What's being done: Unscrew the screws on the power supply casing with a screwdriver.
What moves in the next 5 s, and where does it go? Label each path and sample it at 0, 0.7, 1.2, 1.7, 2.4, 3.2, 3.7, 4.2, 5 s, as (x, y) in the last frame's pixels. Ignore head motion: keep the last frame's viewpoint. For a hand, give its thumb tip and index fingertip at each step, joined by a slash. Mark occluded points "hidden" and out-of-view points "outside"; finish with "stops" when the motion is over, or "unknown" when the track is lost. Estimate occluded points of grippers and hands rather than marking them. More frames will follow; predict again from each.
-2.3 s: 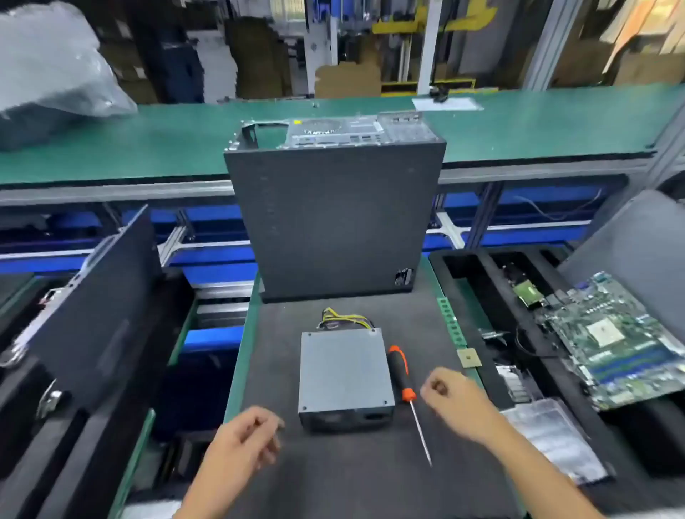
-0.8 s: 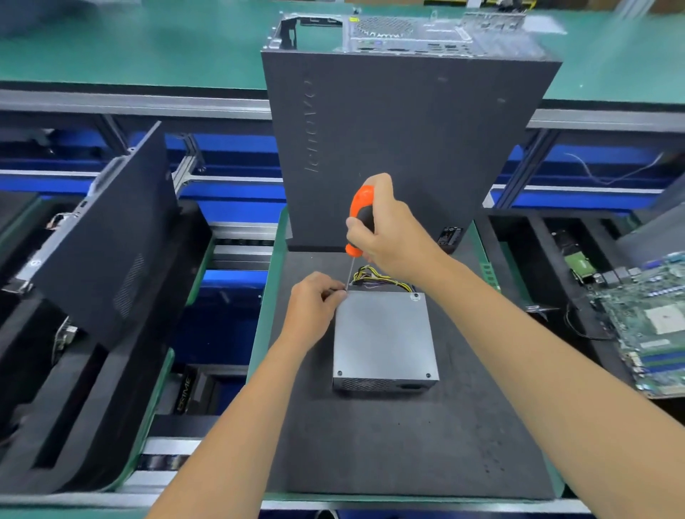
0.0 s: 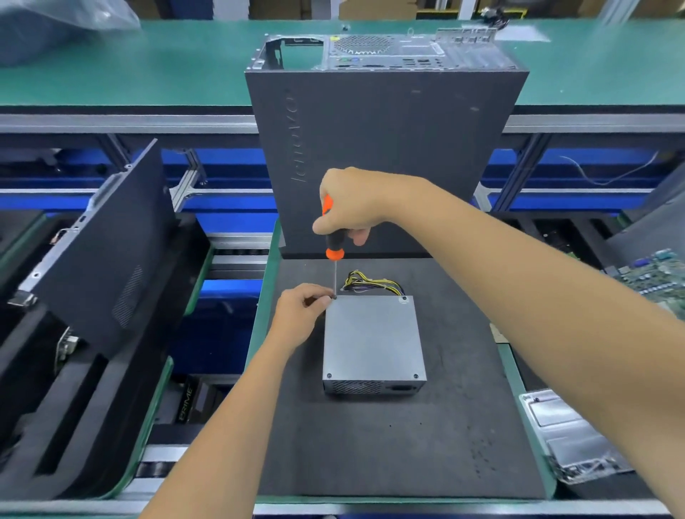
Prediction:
grey power supply unit: (372, 342) (372, 342) (372, 342) (372, 342) (372, 342) (372, 342) (372, 342) (372, 342) (388, 341)
left hand: (326, 297)/(335, 294) (335, 295)/(336, 294) (331, 294)/(331, 293) (331, 294)/(333, 293) (334, 294)/(332, 294) (341, 291)/(333, 294) (338, 295)/(332, 297) (337, 295)/(331, 295) (352, 288)/(345, 293)
right hand: (321, 220)/(337, 216) (329, 221)/(347, 216) (324, 220)/(343, 211) (329, 232)/(326, 231) (333, 239)/(328, 243) (337, 208)/(334, 213) (338, 233)/(323, 232) (326, 215)/(339, 212) (336, 224)/(348, 229)

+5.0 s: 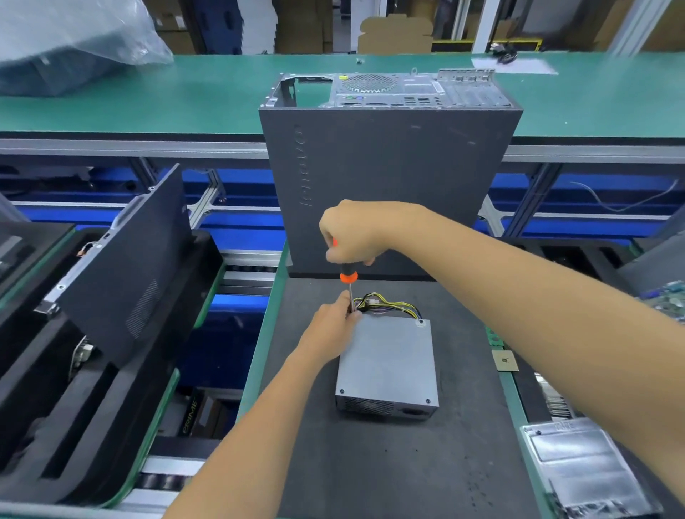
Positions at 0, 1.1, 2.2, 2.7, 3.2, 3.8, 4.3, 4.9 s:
orange and black screwdriver: (349, 276) (407, 270) (406, 269) (421, 256) (457, 251) (504, 256) (499, 261) (496, 261)
grey power supply unit: (387, 364) (441, 354) stops
left hand: (355, 309)/(349, 314) (393, 304)/(382, 305) (393, 306)/(386, 311) (379, 298)/(372, 307) (332, 342)/(334, 344) (468, 298)/(467, 292) (457, 300)/(460, 302) (457, 299)/(458, 301)
right hand: (339, 248)/(350, 253) (405, 245)/(406, 240) (404, 254)/(397, 243) (424, 231)/(438, 235) (459, 224)/(472, 228) (496, 219)/(530, 222) (492, 226)/(521, 229) (489, 227)/(517, 229)

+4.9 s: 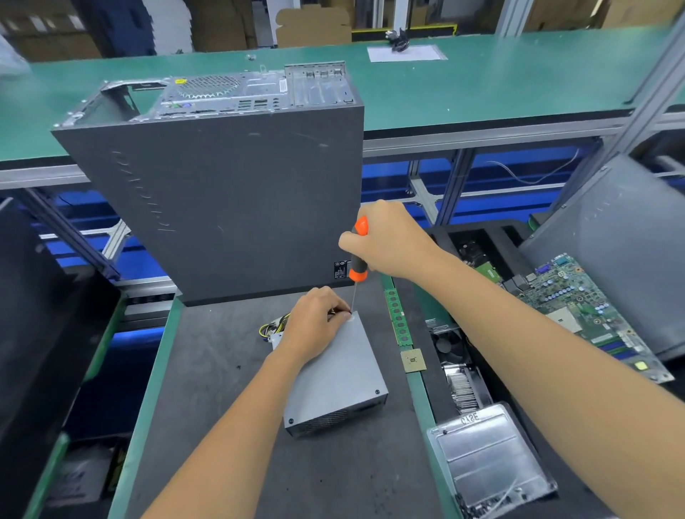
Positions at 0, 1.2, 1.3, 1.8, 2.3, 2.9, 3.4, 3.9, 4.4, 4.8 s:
orange and black screwdriver: (358, 273) (345, 277) (342, 278) (340, 276) (348, 276) (345, 279) (343, 280) (351, 277) (345, 276) (351, 274)
right hand: (347, 236)/(372, 236) (336, 264)/(339, 260) (311, 255)/(353, 248) (341, 265)/(332, 261) (342, 237)/(334, 231) (341, 255)/(338, 238) (351, 262)/(334, 252) (337, 240)/(358, 237) (342, 264)/(338, 247) (335, 243)/(349, 239)

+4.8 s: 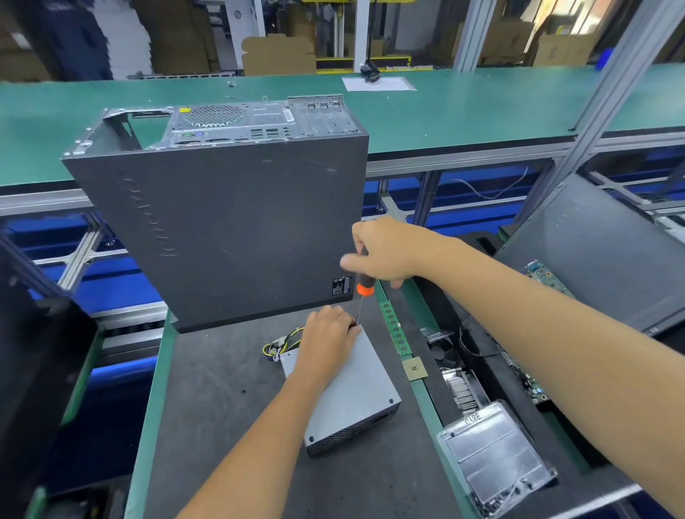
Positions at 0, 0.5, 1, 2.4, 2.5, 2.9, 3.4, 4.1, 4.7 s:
orange and black screwdriver: (365, 288) (371, 288) (373, 284) (263, 344) (271, 349) (314, 398) (316, 423) (315, 428) (319, 423)
left hand: (358, 321)/(350, 328) (360, 318)/(348, 318) (356, 314)/(343, 313) (229, 383)/(239, 374) (262, 398)/(268, 387) (307, 430)/(308, 428) (310, 441)/(311, 446) (310, 434)/(313, 440) (303, 436)/(313, 441)
right hand: (348, 259)/(362, 255) (364, 269)/(369, 258) (366, 263)/(372, 254) (249, 310)/(263, 311) (255, 314)/(271, 315) (293, 361)/(317, 355) (294, 385)/(313, 378) (295, 395)/(310, 384) (298, 379)/(316, 374)

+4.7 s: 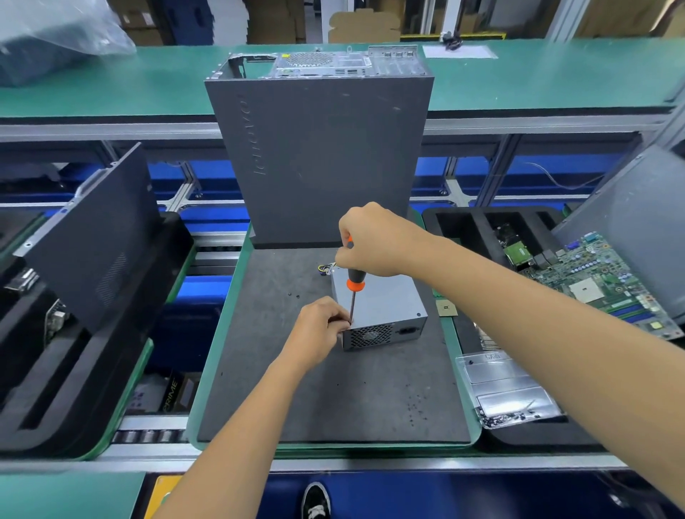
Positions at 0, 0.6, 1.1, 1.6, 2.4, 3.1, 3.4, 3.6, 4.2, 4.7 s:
orange and black screwdriver: (355, 284) (358, 287) (342, 287) (345, 287) (351, 285) stops
left hand: (340, 321)/(348, 325) (346, 323)/(347, 325) (351, 326)/(347, 328) (355, 327)/(345, 329) (357, 325)/(345, 326) (359, 325)/(342, 326) (353, 329)/(347, 327) (350, 326)/(346, 326) stops
right hand: (345, 251)/(359, 246) (346, 248)/(367, 249) (337, 279)/(336, 260) (349, 266)/(336, 268) (342, 259)/(349, 248) (331, 250)/(352, 239) (339, 262)/(353, 251) (351, 266)/(345, 260) (334, 251)/(359, 252) (351, 274)/(340, 257)

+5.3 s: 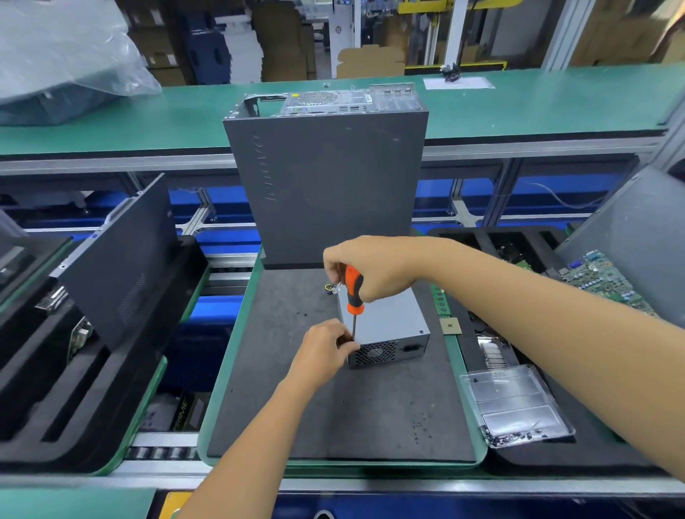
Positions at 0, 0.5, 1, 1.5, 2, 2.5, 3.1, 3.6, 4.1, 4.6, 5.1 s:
orange and black screwdriver: (355, 305) (360, 298) (345, 267) (304, 263) (401, 271) (438, 285) (440, 286) (432, 288) (436, 285) (429, 288) (443, 290)
left hand: (356, 340)/(349, 342) (357, 338)/(348, 342) (285, 316)/(293, 316) (292, 313)/(295, 306) (401, 317)/(401, 318) (424, 325)/(424, 333) (423, 323)/(424, 326) (424, 326)/(423, 328) (427, 327)/(425, 327) stops
right hand: (361, 290)/(343, 280) (360, 280)/(350, 269) (348, 244)/(352, 239) (303, 246)/(306, 239) (391, 248)/(402, 246) (431, 264)/(442, 259) (431, 253)/(453, 252) (428, 272)/(430, 270) (423, 244)/(453, 254) (405, 274)/(433, 262) (439, 255)/(437, 257)

